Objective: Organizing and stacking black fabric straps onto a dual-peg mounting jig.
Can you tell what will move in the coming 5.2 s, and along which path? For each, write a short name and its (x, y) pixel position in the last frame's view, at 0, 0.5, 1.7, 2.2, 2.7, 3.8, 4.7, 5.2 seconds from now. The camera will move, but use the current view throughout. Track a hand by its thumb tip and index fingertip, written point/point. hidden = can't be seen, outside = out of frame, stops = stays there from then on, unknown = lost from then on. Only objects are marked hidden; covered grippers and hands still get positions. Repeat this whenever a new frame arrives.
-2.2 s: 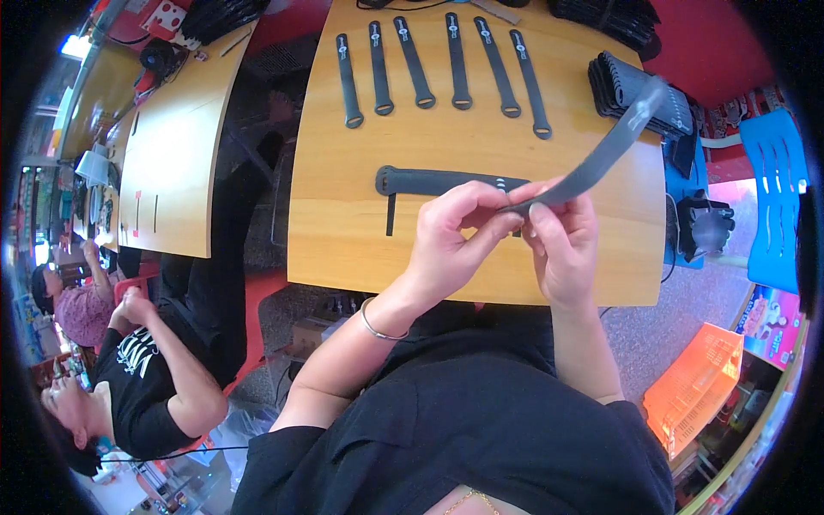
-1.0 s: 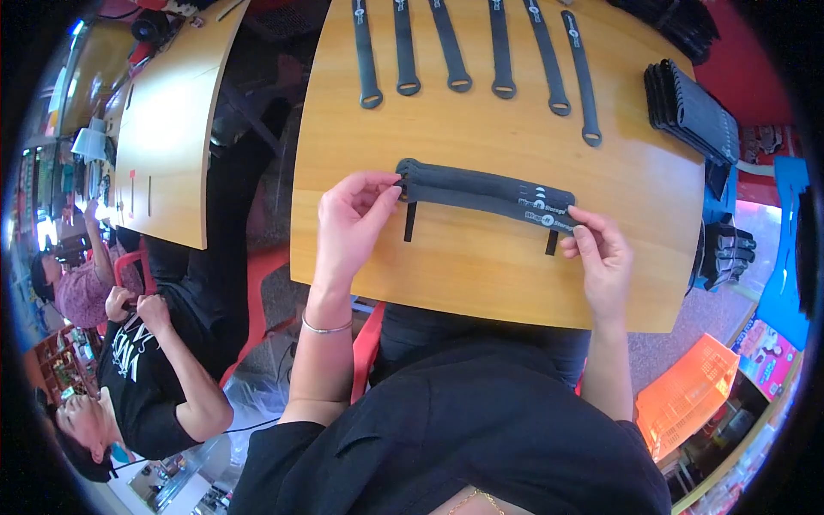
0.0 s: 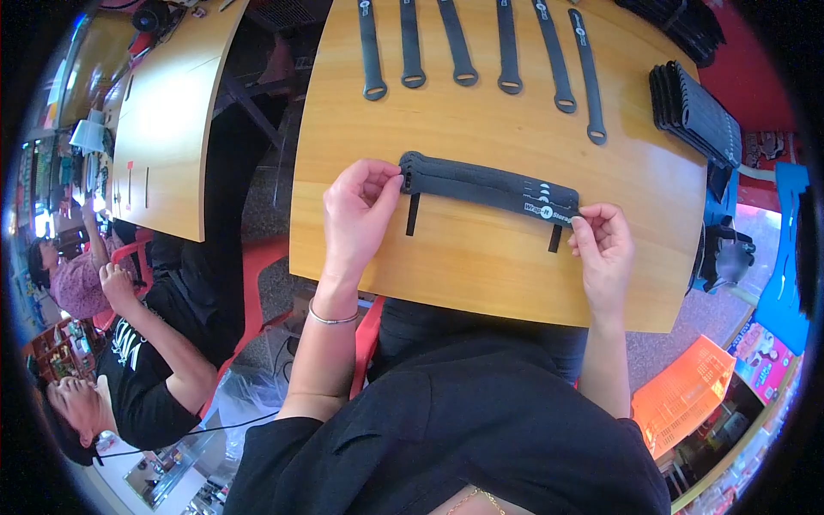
right hand: (578, 216)/(587, 208) (576, 216)/(587, 207) (569, 212)/(585, 209) (569, 211)/(587, 207) (568, 210)/(587, 204) (567, 209)/(586, 203) (575, 216)/(579, 207) (613, 149)/(620, 139)

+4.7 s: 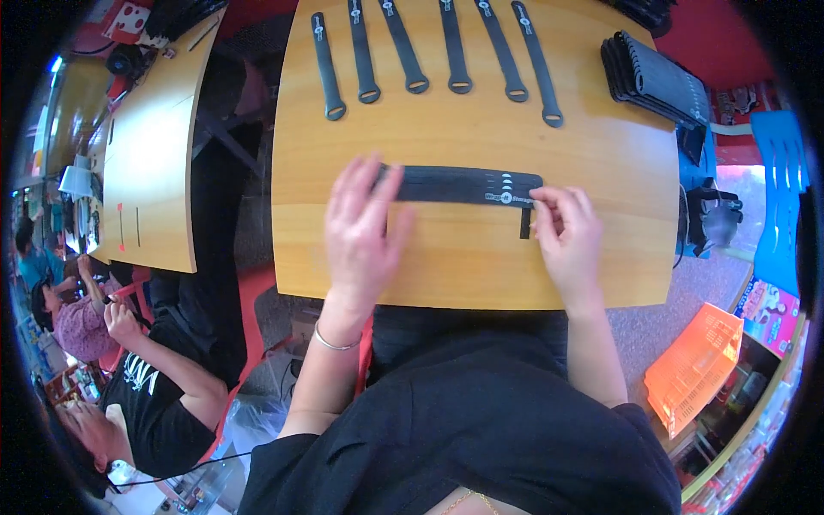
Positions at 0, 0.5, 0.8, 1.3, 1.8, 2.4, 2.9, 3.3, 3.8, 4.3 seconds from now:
black fabric strap with white logo: (538, 61) (538, 61) (535, 56) (596, 158) (486, 221) (453, 203) (450, 203) (449, 202) stops
left hand: (401, 199)/(392, 170) (537, 262)/(524, 188) (540, 269)/(533, 192) (515, 212)/(514, 174) (389, 221)/(393, 198) (368, 196)/(370, 186) (372, 193)/(368, 185) stops
right hand: (544, 201)/(547, 191) (572, 130)/(579, 119) (549, 81)/(564, 66) (544, 174)/(550, 160) (572, 218)/(581, 211) (547, 217)/(556, 204) (547, 213)/(555, 201) (546, 209)/(554, 198) (542, 211)/(552, 199) (538, 208)/(552, 196)

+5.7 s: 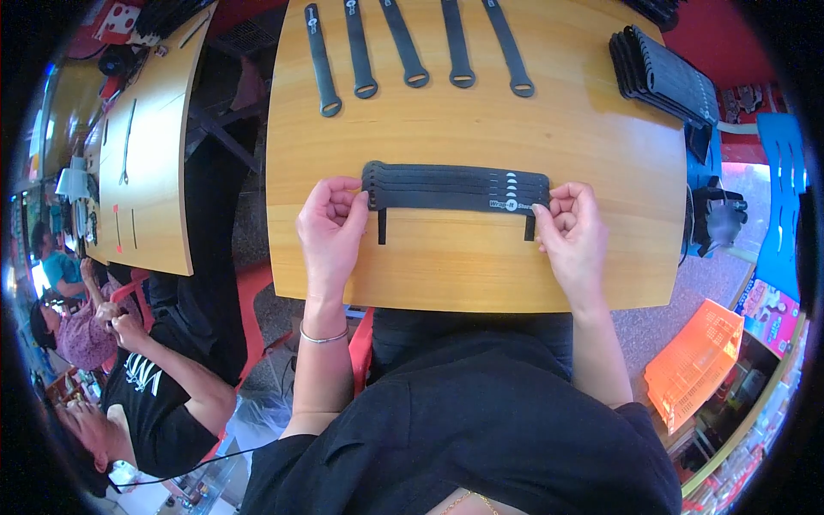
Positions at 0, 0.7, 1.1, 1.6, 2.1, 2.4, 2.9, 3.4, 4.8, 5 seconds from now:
black fabric strap with white logo: (507, 41) (507, 41) (507, 41) (507, 41) (507, 41) (507, 41) (507, 41) (507, 41) (534, 48) (568, 95)
right hand: (541, 204)/(557, 192) (540, 204)/(558, 192) (540, 205)/(561, 189) (556, 202)/(567, 193) (562, 196)/(577, 181) (565, 196)/(576, 182) (561, 194)/(571, 181) (561, 195)/(571, 182) (535, 63)/(544, 51) (547, 124)/(546, 110)

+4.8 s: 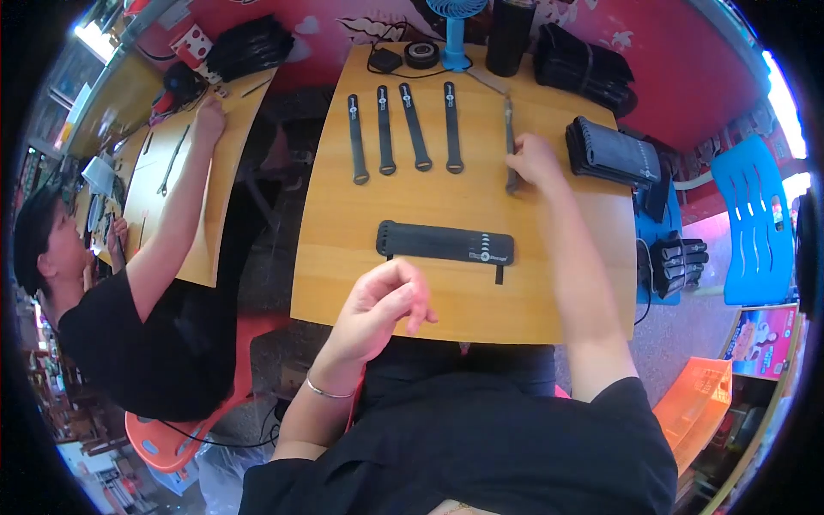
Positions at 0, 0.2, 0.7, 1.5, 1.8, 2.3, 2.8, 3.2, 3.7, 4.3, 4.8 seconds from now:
black fabric strap with white logo: (510, 142) (518, 168) (629, 222) (547, 303) (481, 296) (449, 267) (442, 255) stops
left hand: (412, 280)/(418, 297) (471, 267)/(449, 220) outside/(635, 514) (470, 316)/(472, 292) (418, 295)/(422, 287) (381, 267)/(386, 259) (374, 252)/(373, 244) (380, 250)/(379, 245) stops
right hand: (511, 153)/(519, 144) (509, 190)/(509, 182) (600, 203)/(593, 192) (531, 293)/(516, 289) (516, 301)/(509, 291) (523, 279)/(521, 266) (522, 270)/(523, 256) (525, 265)/(531, 251) (522, 267)/(534, 256) stops

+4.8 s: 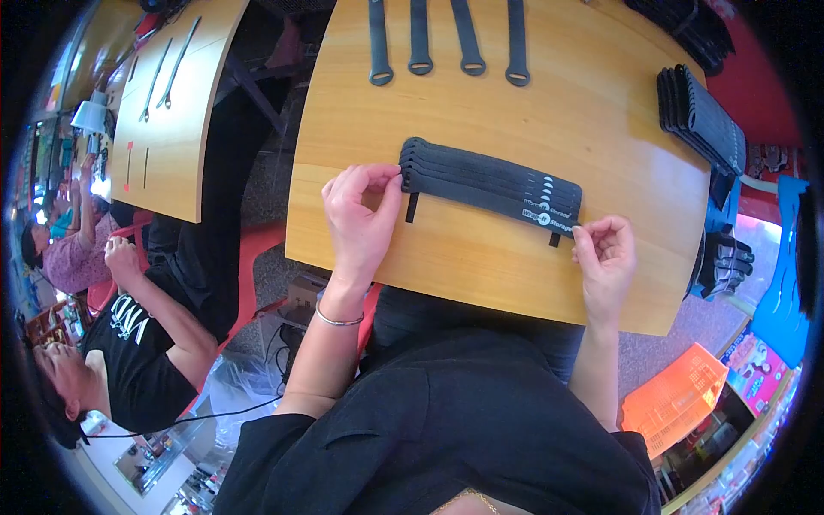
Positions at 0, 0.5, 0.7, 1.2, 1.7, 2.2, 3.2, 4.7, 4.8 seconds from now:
black fabric strap with white logo: (516, 32) (516, 32) (516, 32) (516, 32) (516, 32) (516, 32) (516, 32) (516, 32) (512, 15)
left hand: (399, 176)/(398, 174) (401, 177)/(398, 173) (398, 177)/(396, 172) (396, 177)/(395, 173) (395, 177)/(393, 172) (395, 177)/(393, 173) (396, 176)/(393, 173) (524, 67)/(516, 46) (515, 58)/(510, 42)

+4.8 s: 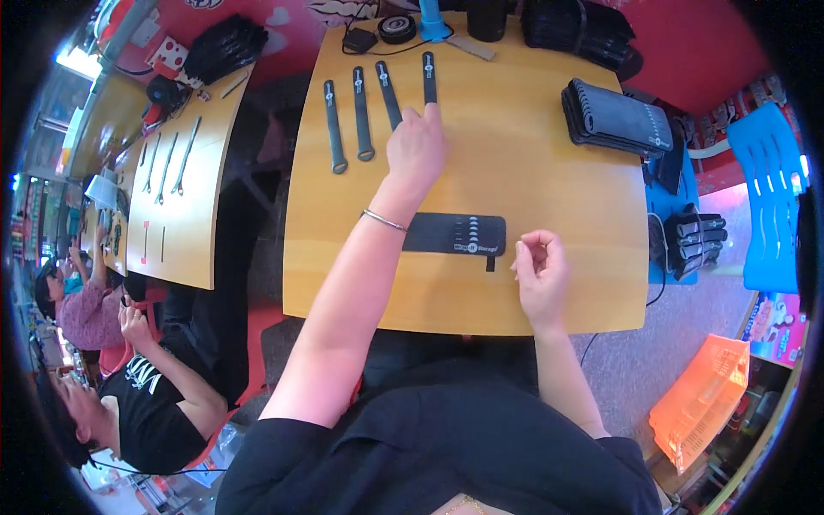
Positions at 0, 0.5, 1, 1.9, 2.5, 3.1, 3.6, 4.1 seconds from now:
black fabric strap with white logo: (430, 95) (478, 166) (511, 292) (424, 275) (417, 251) stops
left hand: (440, 129)/(434, 117) (469, 174)/(464, 163) (456, 305)/(453, 303) (363, 260)/(367, 251) (361, 247)/(361, 240) stops
right hand: (524, 243)/(528, 238) (517, 251)/(525, 232) (513, 312)/(509, 238) (509, 287)/(507, 269) (511, 262)/(504, 244) (511, 258)/(519, 248) (512, 255)/(524, 247) (511, 254)/(526, 245)

